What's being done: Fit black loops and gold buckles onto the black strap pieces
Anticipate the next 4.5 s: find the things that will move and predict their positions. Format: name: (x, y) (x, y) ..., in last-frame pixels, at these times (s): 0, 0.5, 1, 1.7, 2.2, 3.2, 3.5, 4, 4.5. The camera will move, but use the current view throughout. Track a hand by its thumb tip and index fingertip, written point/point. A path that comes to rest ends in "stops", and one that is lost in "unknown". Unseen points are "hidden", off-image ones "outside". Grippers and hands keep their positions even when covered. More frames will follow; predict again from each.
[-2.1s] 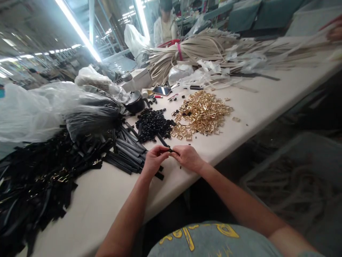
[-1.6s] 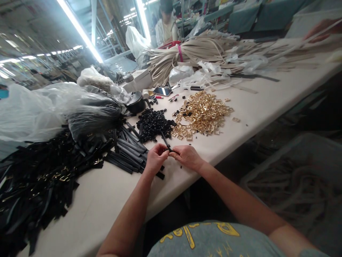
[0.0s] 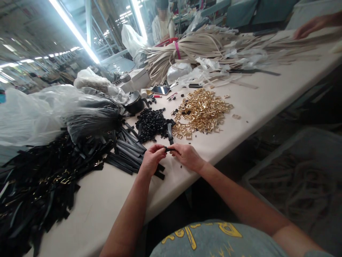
black strap piece with gold buckle: (172, 143) (172, 143) (174, 143) (169, 141) (166, 144) (167, 142) (167, 142) (161, 145) (165, 144)
left hand: (165, 148)/(163, 148) (165, 149)/(164, 148) (167, 149)/(166, 146) (169, 148)/(170, 145) (166, 146)/(165, 146) (169, 147)/(170, 146) (167, 146)/(167, 147) (164, 144)/(163, 145) (168, 147)/(167, 149)
right hand: (171, 152)/(167, 149) (173, 152)/(167, 151) (172, 150)/(168, 148) (176, 150)/(169, 134) (175, 152)/(167, 137) (172, 150)/(167, 151) (170, 147)/(169, 153) (169, 149)/(171, 154) (168, 151)/(170, 157)

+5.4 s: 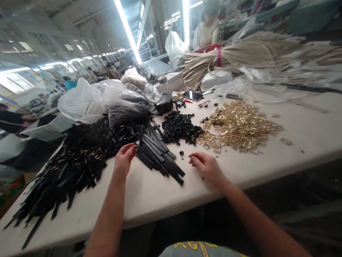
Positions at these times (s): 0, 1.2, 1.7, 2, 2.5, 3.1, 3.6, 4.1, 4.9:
black strap piece: hidden (183, 160) (188, 165) (194, 167) (199, 168) (205, 170) (211, 167) (214, 165) (210, 162)
left hand: (133, 147)/(131, 146) (176, 149)/(166, 137) (176, 157)/(173, 153) (181, 160)/(178, 154) (194, 168)/(195, 164) (193, 163)/(190, 169) (203, 161)/(201, 167) (192, 144)/(193, 145) (197, 155)/(193, 155)
right hand: (191, 157)/(188, 159) (192, 169)/(188, 159) (199, 168)/(196, 163) (189, 167)/(188, 162) (194, 168)/(193, 169) (199, 170)/(198, 168) (205, 165)/(203, 165) (208, 163)/(206, 163) (202, 158)/(200, 157)

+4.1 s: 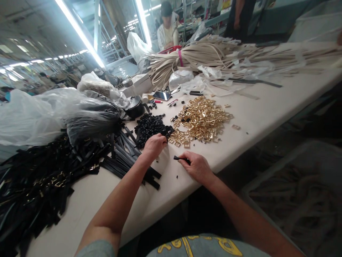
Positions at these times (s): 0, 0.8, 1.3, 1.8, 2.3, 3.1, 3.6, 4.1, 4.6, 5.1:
black strap piece: (186, 161) (181, 159) (176, 162) (178, 167) (180, 166) (196, 160) (197, 160) (197, 162) (194, 162) (192, 168)
small black loop: hidden (165, 155) (170, 160) (172, 165) (174, 162) hidden hidden hidden hidden hidden
gold buckle: hidden hidden hidden hidden hidden hidden hidden (174, 142) (175, 142) (181, 146)
left hand: (166, 144)/(167, 144) (167, 155)/(165, 156) (169, 159)/(169, 160) (172, 162)/(172, 162) (175, 164)/(173, 165) (179, 145)/(181, 145) (176, 146)/(176, 146) (175, 144)/(173, 143) (176, 143)/(173, 141) (178, 146)/(181, 145)
right hand: (180, 160)/(179, 160) (173, 156)/(172, 156) (174, 162)/(173, 160) (175, 168)/(170, 154) (173, 167)/(170, 160) (191, 154)/(187, 153) (191, 151)/(187, 152) (191, 148)/(188, 157) (189, 151)/(186, 159) (186, 156)/(179, 161)

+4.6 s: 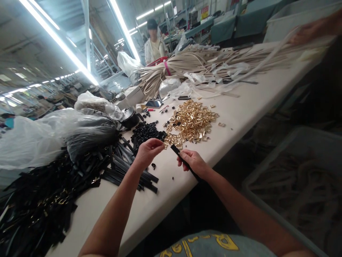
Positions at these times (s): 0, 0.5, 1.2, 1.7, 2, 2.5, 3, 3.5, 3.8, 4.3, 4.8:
black strap piece: (185, 162) (182, 167) (179, 160) (176, 161) (176, 161) (174, 162) (172, 160) (173, 160) (172, 159) (174, 159) (176, 166)
gold buckle: (166, 146) (170, 148) (175, 154) (171, 158) (172, 159) (168, 160) (171, 159) (172, 160) (171, 160) (173, 159) (176, 163)
left hand: (166, 146)/(164, 145) (166, 149)/(170, 148) (165, 155)/(166, 149) (169, 160)/(167, 156) (170, 161)/(168, 157) (165, 158)/(164, 158) (170, 160)/(168, 158) (169, 159)/(169, 158) (170, 159)/(169, 158) (170, 159)/(171, 160) (176, 166)/(174, 165)
right hand: (178, 152)/(178, 161) (174, 157)/(171, 162) (176, 155)/(171, 159) (170, 163)/(170, 166) (169, 163)/(173, 168) (170, 164)/(171, 169) (173, 162)/(174, 167) (174, 161)/(176, 168) stops

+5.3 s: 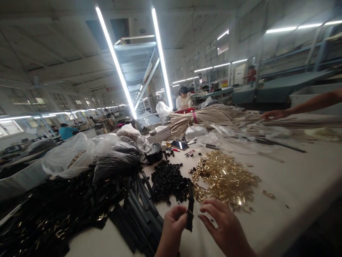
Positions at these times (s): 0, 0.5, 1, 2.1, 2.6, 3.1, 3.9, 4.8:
black strap piece: (190, 206) (193, 203) (198, 190) (185, 196) (187, 197) (191, 194) (185, 197) (181, 201)
gold buckle: (190, 213) (196, 217) hidden hidden hidden hidden hidden hidden
small black loop: hidden hidden (173, 226) (186, 213) hidden hidden hidden hidden
left hand: (192, 214)/(192, 218) (195, 216)/(196, 220) (178, 206)/(177, 204) (184, 210)/(183, 213) outside (166, 203)/(169, 202) (185, 214)/(179, 211) (184, 215)/(182, 212)
right hand: (199, 215)/(197, 213) (196, 217)/(187, 213) (197, 210)/(194, 210) (193, 216)/(194, 226) (194, 215)/(195, 223) (196, 211)/(195, 217) (191, 217)/(191, 224) (191, 220)/(192, 229)

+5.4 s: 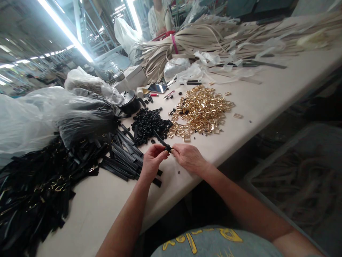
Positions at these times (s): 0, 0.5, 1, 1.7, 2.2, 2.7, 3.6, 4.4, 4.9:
black strap piece: (164, 143) (163, 146) (166, 147) (168, 149) (168, 147) (169, 146) (166, 145) (165, 144) (163, 151)
right hand: (171, 150)/(174, 155) (171, 152)/(174, 155) (171, 152)/(168, 146) (171, 153)/(169, 152) (173, 150)/(171, 152) (172, 153)/(170, 153) (174, 150)/(168, 137) (173, 151)/(170, 133) (177, 151)/(171, 137)

